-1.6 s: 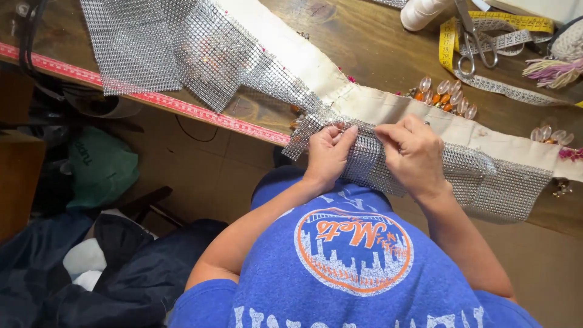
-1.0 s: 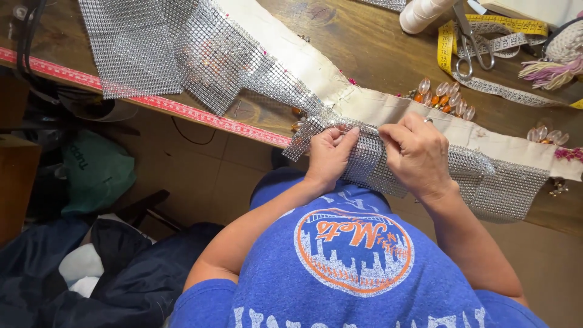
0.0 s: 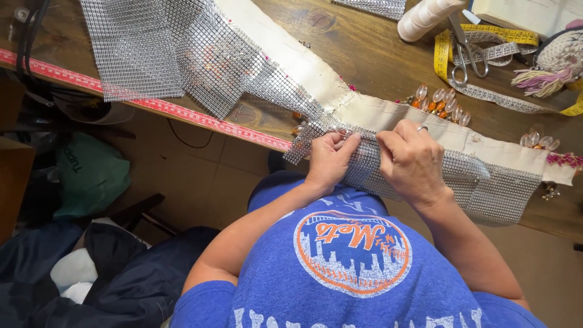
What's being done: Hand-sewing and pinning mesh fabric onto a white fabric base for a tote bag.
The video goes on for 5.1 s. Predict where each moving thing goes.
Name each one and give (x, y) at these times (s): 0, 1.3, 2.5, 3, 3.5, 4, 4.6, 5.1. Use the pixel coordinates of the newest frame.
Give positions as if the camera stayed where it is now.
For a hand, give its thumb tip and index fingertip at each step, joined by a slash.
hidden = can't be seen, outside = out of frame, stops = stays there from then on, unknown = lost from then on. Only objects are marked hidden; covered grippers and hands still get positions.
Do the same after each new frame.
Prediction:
sewing needle with white thread: (373, 136) (366, 138) hidden (372, 138) (363, 140) (362, 143) (359, 148) (345, 130)
left hand: (363, 135)/(362, 137) (353, 134)/(356, 138) (353, 135)/(356, 149) (352, 135)/(355, 142) (351, 138)/(353, 147) (351, 138)/(355, 144) (351, 137)/(356, 138) (346, 139)/(352, 139)
right hand: (380, 136)/(380, 142) (367, 138)/(369, 136) (513, 136)/(526, 139) (374, 135)/(377, 141) (365, 136)/(370, 140) (395, 89)/(417, 72) (357, 149)/(370, 152) (346, 131)/(351, 130)

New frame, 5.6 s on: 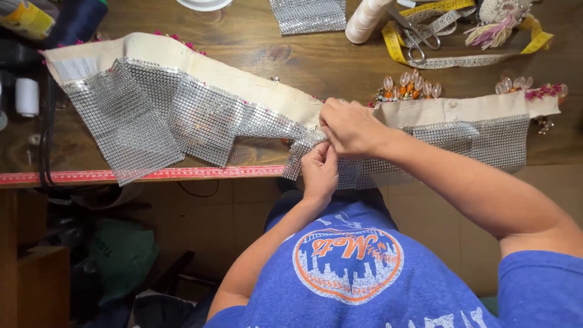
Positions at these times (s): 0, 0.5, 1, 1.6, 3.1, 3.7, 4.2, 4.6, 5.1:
white fabric strip with silver mesh panels: (319, 129) (321, 130) (326, 133) (319, 137) (322, 141) stops
sewing needle with white thread: (322, 128) (337, 75) (423, 51) (238, 125) (506, 162) (354, 145) (350, 143) (346, 143) (344, 146)
left hand: (334, 145)/(342, 146) (341, 142)/(343, 148) (343, 143)/(331, 165) (349, 140)/(335, 160) (341, 148)/(346, 153) (342, 147)/(340, 146) (343, 146)/(339, 148) (342, 147)/(339, 150) (336, 151)/(338, 154)
right hand: (323, 133)/(327, 127) (338, 62)/(337, 73) outside (235, 95)/(238, 98) (561, 154)/(546, 167) (359, 144)/(360, 144) (356, 144)/(358, 147) (352, 143)/(353, 146) (348, 145)/(348, 145)

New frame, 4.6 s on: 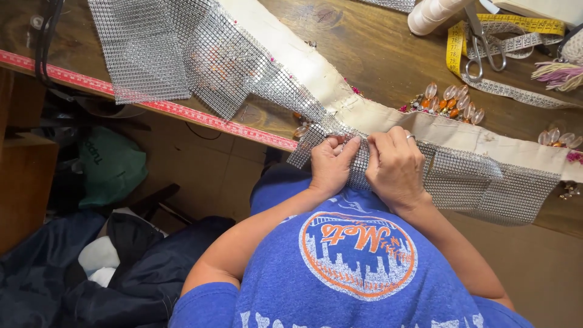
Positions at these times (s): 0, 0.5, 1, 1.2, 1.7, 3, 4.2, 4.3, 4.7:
sewing needle with white thread: (365, 138) (362, 140) (363, 137) (363, 135) hidden (363, 143) (358, 130) (357, 132) (347, 129)
right hand: (372, 140)/(371, 144) (366, 141)/(366, 141) (366, 136)/(366, 137) (365, 136)/(366, 136) (463, 143)/(518, 126) (364, 143)/(365, 140) (362, 143)/(353, 123) (360, 140)/(354, 126) (351, 133)/(348, 130)

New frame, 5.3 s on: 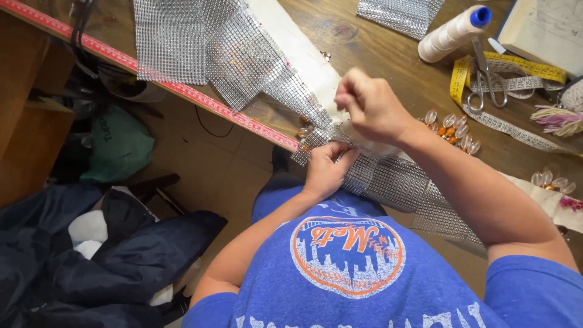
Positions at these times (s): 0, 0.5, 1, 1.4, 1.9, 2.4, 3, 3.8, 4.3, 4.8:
sewing needle with white thread: (338, 102) (330, 99) (375, 159) (361, 155) (361, 149) (361, 149) (360, 146) (354, 145) (360, 150) (364, 143)
left hand: (358, 151)/(357, 150) (357, 152)/(354, 158) (350, 149)/(344, 164) (351, 149)/(354, 149) (351, 151)/(353, 151) (351, 151)/(352, 152) (347, 148)/(351, 149) (352, 148)/(351, 149) (336, 141)/(338, 132) (355, 132)/(366, 118)
right hand: (336, 100)/(341, 100) (361, 31)/(355, 39) (412, 162)/(403, 161) (367, 161)/(362, 159) (365, 153)/(363, 154) (367, 152)/(364, 154) (364, 150)/(362, 152) (360, 147)/(357, 150) (364, 150)/(364, 149) (367, 142)/(366, 144)

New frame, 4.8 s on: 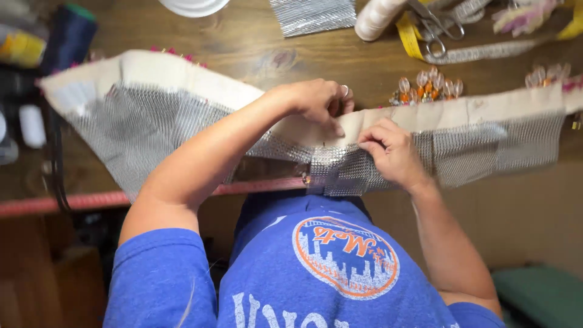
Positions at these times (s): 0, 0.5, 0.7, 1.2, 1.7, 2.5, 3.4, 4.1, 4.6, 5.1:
white fabric strip with silver mesh panels: (330, 138) (325, 142) (322, 143) (321, 142) (320, 143) (321, 142) (325, 143) (326, 138) (336, 126) (296, 154)
sewing needle with white thread: (356, 143) (353, 142) (351, 142) (352, 140) (346, 145) (345, 141) (261, 163) (192, 170) (214, 205) (333, 126)
left hand: (342, 138)/(345, 118) (338, 142)/(340, 136) (335, 145)/(337, 139) (338, 147)/(343, 140) (333, 148)/(338, 141) (336, 147)/(340, 140) (338, 142)/(346, 137) (346, 137)/(345, 135) (347, 127)/(349, 113) (260, 185)/(258, 183)
right hand: (359, 141)/(359, 143) (356, 139)/(354, 140) (355, 139)/(353, 140) (354, 138)/(352, 139) (346, 144)/(351, 142) (349, 139)/(353, 138) (274, 166)/(264, 158) (204, 186)/(191, 176) (231, 214)/(221, 218) (338, 119)/(341, 124)

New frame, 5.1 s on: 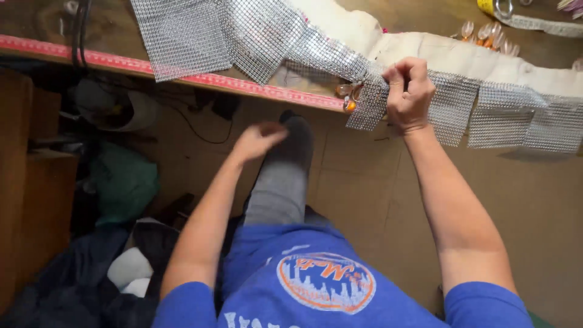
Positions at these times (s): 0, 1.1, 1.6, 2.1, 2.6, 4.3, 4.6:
white fabric strip with silver mesh panels: (372, 71) (372, 71) (372, 71) (372, 71) (372, 71) (396, 67) (386, 56)
sewing needle with white thread: (384, 77) (369, 91) (379, 95) (389, 97) (389, 89) outside (580, 123)
left hand: (283, 141)/(279, 141) (273, 145)/(271, 154) (271, 144)/(269, 153) (258, 144)/(275, 160) (263, 155)/(264, 160) (390, 93)/(392, 92) (382, 85)/(385, 86)
right hand: (392, 69)/(393, 75) (374, 88)/(375, 93) (400, 77)/(395, 84) (418, 76)/(415, 80) (422, 74)/(420, 78) outside outside

